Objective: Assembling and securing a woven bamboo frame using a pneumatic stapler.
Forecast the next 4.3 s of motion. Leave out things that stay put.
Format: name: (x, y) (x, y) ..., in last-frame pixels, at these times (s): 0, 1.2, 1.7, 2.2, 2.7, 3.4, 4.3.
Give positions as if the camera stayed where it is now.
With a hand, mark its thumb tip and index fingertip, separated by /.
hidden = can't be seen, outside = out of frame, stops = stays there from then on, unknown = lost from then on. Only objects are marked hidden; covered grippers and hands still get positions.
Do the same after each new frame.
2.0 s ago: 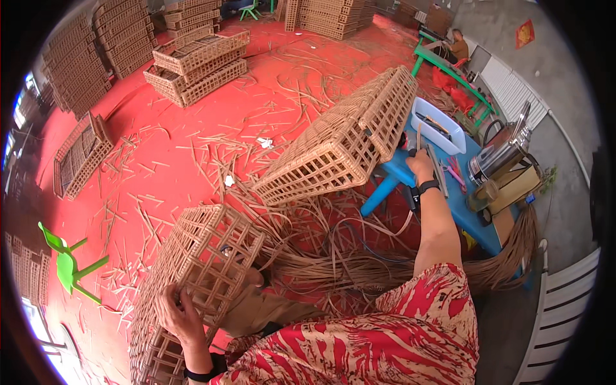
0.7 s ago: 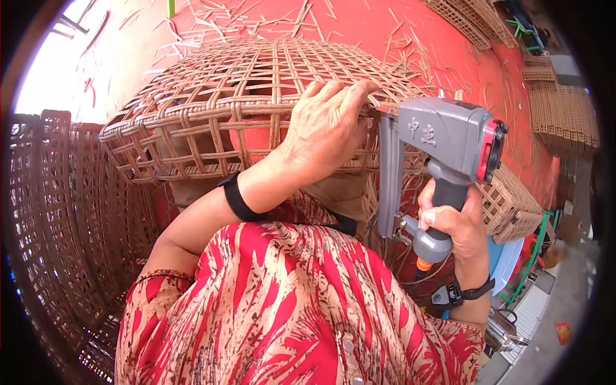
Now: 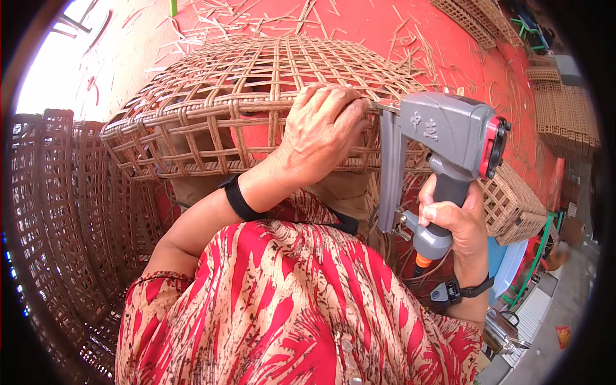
woven lattice basket frame: (262, 108) (263, 105) (257, 112) (260, 111) (263, 108) (270, 108) (278, 112)
gray pneumatic stapler: (441, 149) (440, 155) (453, 175) (457, 188) (452, 180) (448, 185) (439, 206)
left hand: (362, 126)/(365, 106) (353, 130)/(359, 116) (367, 140)/(376, 123) (368, 141)/(377, 121) (371, 137)/(376, 120) (370, 138)/(378, 122) (366, 151)/(384, 109)
right hand: (429, 210)/(426, 165) (429, 214)/(435, 204) (435, 237)/(442, 220) (434, 244)/(441, 238) (428, 230)/(434, 224) (417, 234)/(426, 234) (408, 255)/(417, 254)

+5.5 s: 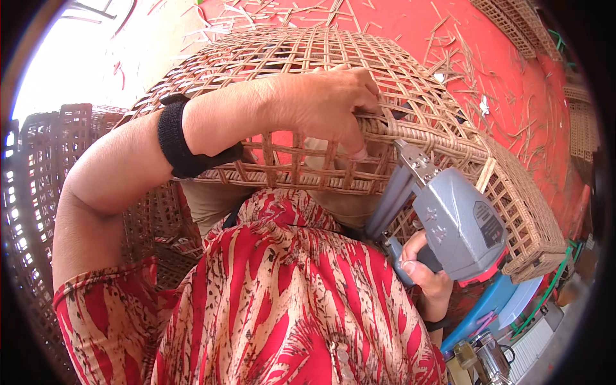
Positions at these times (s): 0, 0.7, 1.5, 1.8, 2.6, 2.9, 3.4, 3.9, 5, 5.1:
gray pneumatic stapler: (445, 221) (444, 219) (444, 212) (442, 213) (446, 209) (447, 207) (447, 209) stops
left hand: (353, 146)/(370, 107) (373, 129)/(374, 117) (380, 126)/(373, 120) (380, 130)/(378, 133) (377, 119)/(378, 123) (369, 120)/(368, 117) (387, 121)/(379, 129) (394, 128)/(392, 132) (383, 119)/(377, 125) (384, 122)/(379, 126)

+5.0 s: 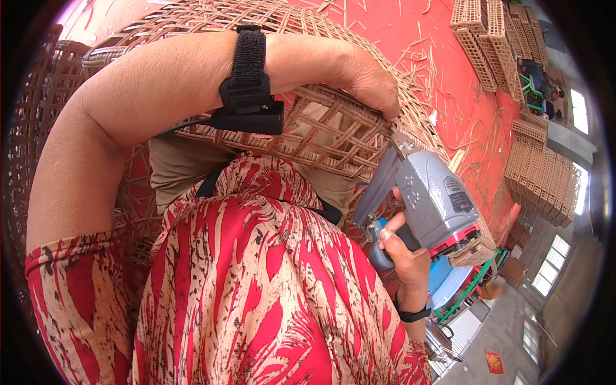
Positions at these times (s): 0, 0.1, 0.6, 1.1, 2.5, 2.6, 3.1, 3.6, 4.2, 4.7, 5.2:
woven lattice basket frame: (296, 92) (297, 93) (297, 95) (299, 93) (298, 96) (299, 96) (298, 95) (296, 94) (357, 113) (304, 68) (311, 78)
gray pneumatic stapler: (424, 202) (424, 203) (422, 202) (419, 202) (422, 203) (423, 204) (427, 199) (424, 202) (433, 231) (451, 279) hidden
left hand: (384, 119)/(371, 121) (385, 122)/(373, 123) (402, 134)/(382, 130) (392, 120)/(376, 122) (390, 133)/(385, 134) (394, 130)/(383, 129) (395, 128)/(383, 125) (415, 105)/(381, 112) (372, 114)/(366, 102) (348, 113)/(366, 100) (200, 43)/(190, 23)
right hand: (382, 232)/(387, 234) (381, 233)/(385, 235) (381, 232)/(386, 234) (381, 228)/(380, 233) (381, 230)/(385, 235) (380, 230)/(385, 234) (387, 231)/(394, 230) (388, 231)/(393, 230) (431, 241)/(427, 228) (452, 256)/(459, 264) (464, 247)/(471, 246)

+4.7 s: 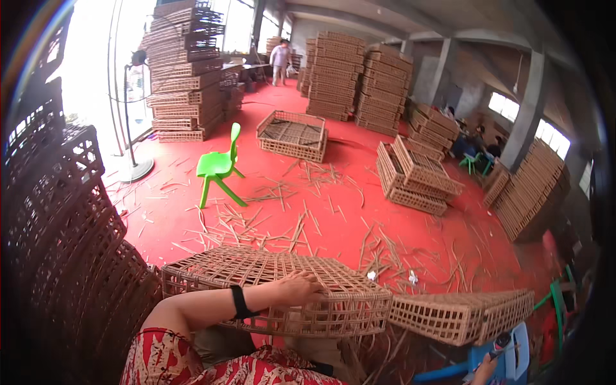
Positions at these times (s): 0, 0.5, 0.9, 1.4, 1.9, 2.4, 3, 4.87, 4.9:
woven lattice basket frame: (279, 287) (283, 291) (280, 291) (288, 285) (289, 242) (291, 243) (292, 252) (271, 331) (271, 331)
gray pneumatic stapler: (497, 351) hidden hidden hidden (475, 363) (475, 363) (475, 363) hidden hidden
short thin bamboo strip: hidden hidden hidden hidden (328, 293) (289, 287) hidden (270, 293) (269, 293)
left hand: (317, 305)/(327, 292) (215, 275)/(207, 262) (181, 287)/(167, 273) (189, 278)/(191, 273) (194, 238)/(187, 236) (209, 251)/(198, 243) (209, 273)/(194, 259) (276, 287)/(275, 295) (276, 285)/(273, 294)
right hand: (487, 340)/(503, 336) (489, 324)/(499, 316) (499, 324)/(504, 315) (457, 270)/(455, 258) (338, 312)/(326, 304) (285, 272)/(280, 272) (275, 255)/(270, 249) (298, 353)/(293, 358) (300, 353)/(294, 358)

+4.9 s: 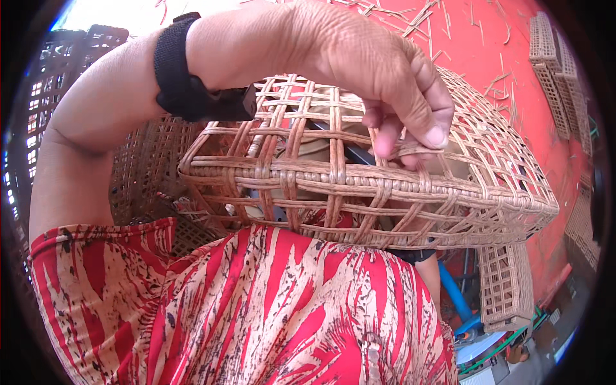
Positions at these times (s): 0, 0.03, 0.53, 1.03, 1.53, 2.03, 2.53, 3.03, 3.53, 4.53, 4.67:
woven lattice basket frame: (366, 168) (367, 169) (376, 154) (379, 153) (378, 158) (384, 160) (395, 161) (395, 157) (395, 158) (393, 150) (395, 151)
short thin bamboo strip: (414, 150) (413, 150) (415, 152) (411, 147) (428, 163) (435, 164) (435, 168) (433, 164) (426, 182) (431, 162) (433, 163)
left hand: (435, 150)/(421, 159) (435, 146)/(420, 156) (416, 148)/(411, 143) (409, 142)/(409, 146) (423, 161)/(428, 161) (428, 166)/(444, 162) (429, 163)/(443, 166) (418, 151)/(425, 140) (425, 178)/(434, 178) (428, 153)/(430, 144) (424, 144)/(426, 140)
right hand: (379, 196)/(367, 188) (381, 197)/(368, 189) (409, 210)/(387, 200) (396, 205)/(385, 188) (392, 197)/(382, 187) (396, 190)/(385, 182) (404, 188)/(390, 180) (407, 178)/(390, 171) (409, 174)/(389, 169) (420, 172)/(395, 157) (420, 172)/(395, 156)

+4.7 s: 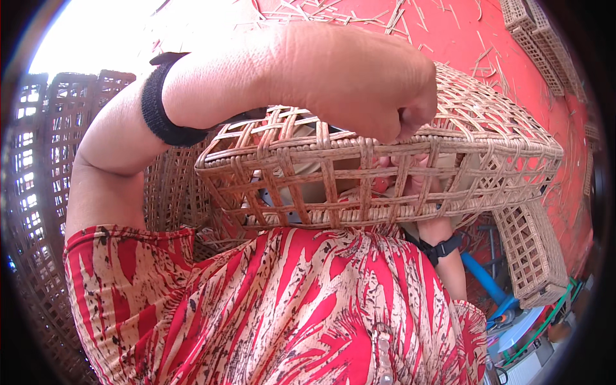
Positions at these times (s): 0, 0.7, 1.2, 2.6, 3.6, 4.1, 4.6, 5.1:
woven lattice basket frame: (377, 146) (381, 147) (394, 133) (402, 108) (405, 100) (399, 92) (404, 95) (404, 94)
left hand: (387, 126)/(390, 123) (392, 123)/(401, 92) (368, 140)/(368, 99) (352, 107)/(354, 79) (352, 102)/(352, 80) (348, 103)/(350, 78) (344, 102)/(348, 75) (342, 101)/(348, 76)
right hand: (413, 162)/(387, 155) (403, 166)/(379, 154) (378, 149)/(353, 136) (340, 168)/(332, 127) (350, 159)/(349, 124) (353, 160)/(355, 128) stops

